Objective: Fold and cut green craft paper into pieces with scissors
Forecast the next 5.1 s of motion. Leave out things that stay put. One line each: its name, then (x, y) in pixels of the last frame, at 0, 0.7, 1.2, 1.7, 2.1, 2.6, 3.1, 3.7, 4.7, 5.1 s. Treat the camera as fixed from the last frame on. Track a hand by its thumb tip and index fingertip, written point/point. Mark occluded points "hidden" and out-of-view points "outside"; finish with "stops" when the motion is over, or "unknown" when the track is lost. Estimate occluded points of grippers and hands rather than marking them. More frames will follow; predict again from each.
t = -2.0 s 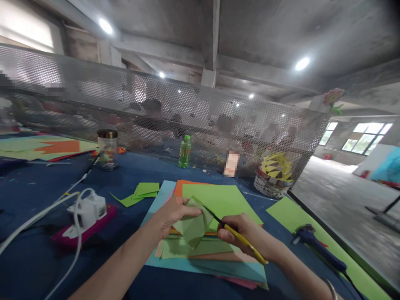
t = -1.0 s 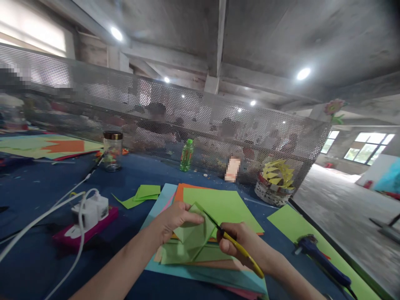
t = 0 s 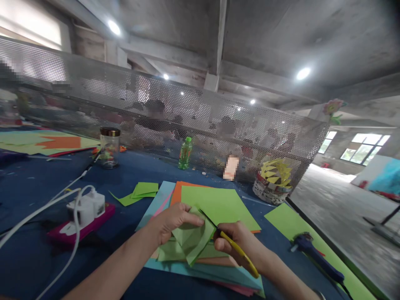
scissors with yellow and red handles: (230, 242) (228, 245) (228, 245) (227, 246) (242, 232) (239, 278) (245, 281) stops
pale green paper square: (193, 235) (194, 243) (195, 249) (195, 250) (198, 233) (196, 221) (201, 232) (231, 232) (229, 245) (231, 243)
folded green paper piece: (201, 236) (199, 249) (199, 257) (198, 257) (204, 228) (203, 216) (203, 223) hidden hidden hidden
thin green paper strip: hidden hidden hidden hidden hidden hidden hidden hidden (197, 207) (202, 186)
left hand: (206, 225)/(207, 222) (207, 234)/(209, 229) (207, 239)/(209, 235) (209, 240)/(211, 235) (209, 220)/(207, 220) (204, 208)/(201, 208) (217, 225)/(213, 224) (172, 210)/(173, 211) (197, 209)/(195, 203) (198, 196)/(196, 191)
right hand: (214, 245)/(226, 247) (213, 248)/(226, 249) (211, 245)/(223, 251) (211, 245)/(224, 251) (224, 224)/(233, 237) (248, 273)/(231, 259) (215, 228)/(219, 227) (238, 227)/(244, 230) (238, 237)/(241, 239) (240, 235)/(244, 237)

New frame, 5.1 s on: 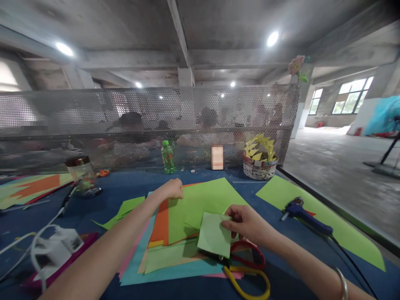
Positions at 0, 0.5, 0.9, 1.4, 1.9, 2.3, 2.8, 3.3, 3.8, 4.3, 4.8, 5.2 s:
pale green paper square: (215, 234) (216, 231) (216, 230) (217, 229) (217, 229) (217, 226) (210, 226) (145, 209) (135, 207) (181, 211) (195, 224) (193, 214)
folded green paper piece: hidden hidden hidden hidden hidden hidden (207, 220) (140, 216) (110, 237) stops
folded green paper piece: hidden hidden hidden hidden hidden hidden hidden (200, 220) (200, 220) (203, 209) (200, 210) (196, 198)
left hand: (185, 197)/(183, 192) (190, 180)/(188, 175) (186, 211)/(184, 207) (183, 206)/(180, 203) (185, 181)/(183, 177) (196, 181)/(193, 180) (212, 224)/(206, 226) (137, 207)/(139, 207) (129, 212)/(130, 216) (182, 204)/(180, 210) (193, 213)/(192, 221) (188, 204)/(191, 209)
right hand: (223, 224)/(228, 224) (224, 222)/(229, 223) (224, 221)/(229, 222) (225, 218)/(231, 220) (225, 220)/(230, 221) (225, 217)/(230, 219) (217, 217)/(224, 220) (219, 209)/(220, 209) (215, 214)/(221, 201) (211, 202)/(213, 201) (205, 209)/(205, 201) (204, 201)/(204, 199)

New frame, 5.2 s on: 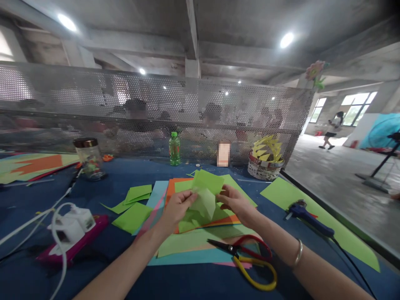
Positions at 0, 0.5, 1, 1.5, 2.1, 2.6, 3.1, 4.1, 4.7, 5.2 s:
pale green paper square: (206, 205) (209, 213) (200, 195) (203, 201) (206, 204) (205, 202) (204, 200) (209, 199) (205, 203) (204, 206)
left hand: (201, 195)/(203, 201) (203, 204)/(203, 209) (197, 192)/(198, 199) (201, 195)/(195, 195) (203, 198)/(195, 201) (201, 196)/(194, 200) (198, 194)/(192, 198) (208, 205)/(203, 207) (202, 199)/(199, 200) (199, 202)/(200, 199)
right hand: (215, 194)/(214, 193) (217, 202)/(218, 202) (218, 200)/(220, 205) (212, 204)/(219, 209) (214, 208)/(218, 211) (213, 206)/(219, 209) (216, 192)/(218, 204) (214, 198)/(216, 200) (211, 204)/(215, 207) (214, 205)/(226, 210)

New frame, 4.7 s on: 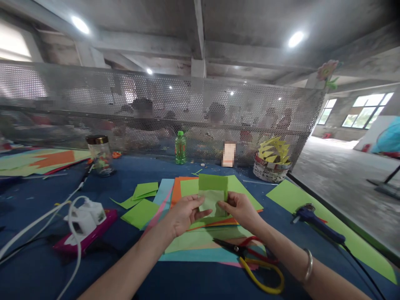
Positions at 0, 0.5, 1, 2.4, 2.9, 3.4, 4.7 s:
pale green paper square: (211, 203) (210, 205) (213, 205) (214, 206) (209, 201) (214, 206) (202, 201)
folded green paper piece: (213, 193) (210, 194) (213, 191) (214, 192) (208, 188) (214, 191) (197, 188)
right hand: (217, 203)/(221, 207) (220, 204)/(232, 210) (225, 194)/(226, 190) (225, 193)/(228, 200) (222, 194)/(224, 189) (223, 193)/(227, 197) (275, 276)/(249, 251)

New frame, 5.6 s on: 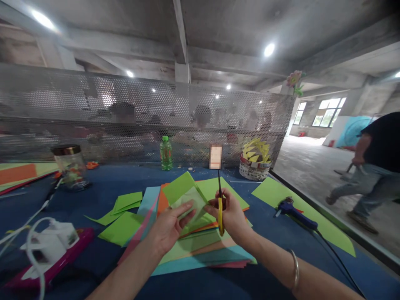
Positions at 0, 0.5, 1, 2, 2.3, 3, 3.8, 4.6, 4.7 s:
scissors with yellow and red handles: (221, 208) (230, 221) (232, 223) (225, 227) stops
right hand: (203, 208)/(217, 198) (215, 214)/(215, 222) (216, 218)/(215, 221) (206, 224)/(213, 230) (207, 225)/(214, 231) (208, 223)/(221, 234) (208, 225)/(222, 234) (208, 224)/(218, 236) (209, 225)/(219, 236)

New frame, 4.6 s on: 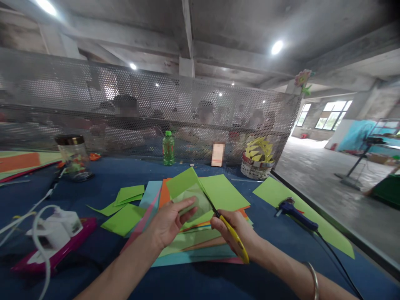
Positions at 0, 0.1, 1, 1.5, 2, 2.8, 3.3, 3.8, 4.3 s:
scissors with yellow and red handles: (226, 223) (226, 224) (224, 226) (224, 226) (224, 226) (226, 227) (227, 228) (238, 227) (242, 234)
pale green paper square: (193, 203) (193, 204) (196, 207) (197, 209) (197, 210) (199, 212) (200, 213) (197, 220) (199, 237)
folded green paper piece: (186, 187) (186, 187) (187, 190) (189, 191) (189, 192) (192, 193) (193, 193) (198, 198) (204, 212)
left hand: (194, 200)/(190, 194) (193, 200)/(190, 193) (195, 199)/(195, 193) (197, 200)/(197, 196) (199, 202)/(200, 196) (204, 204)/(204, 200) (204, 205)/(205, 201) (206, 210)/(204, 207) (209, 223)/(205, 217)
right hand: (211, 220)/(219, 231) (211, 220)/(220, 232) (208, 221)/(220, 231) (209, 222)/(220, 231) (209, 221)/(220, 231) (209, 220)/(219, 231) (210, 219)/(219, 233) (223, 219)/(223, 236) (229, 233)/(227, 246)

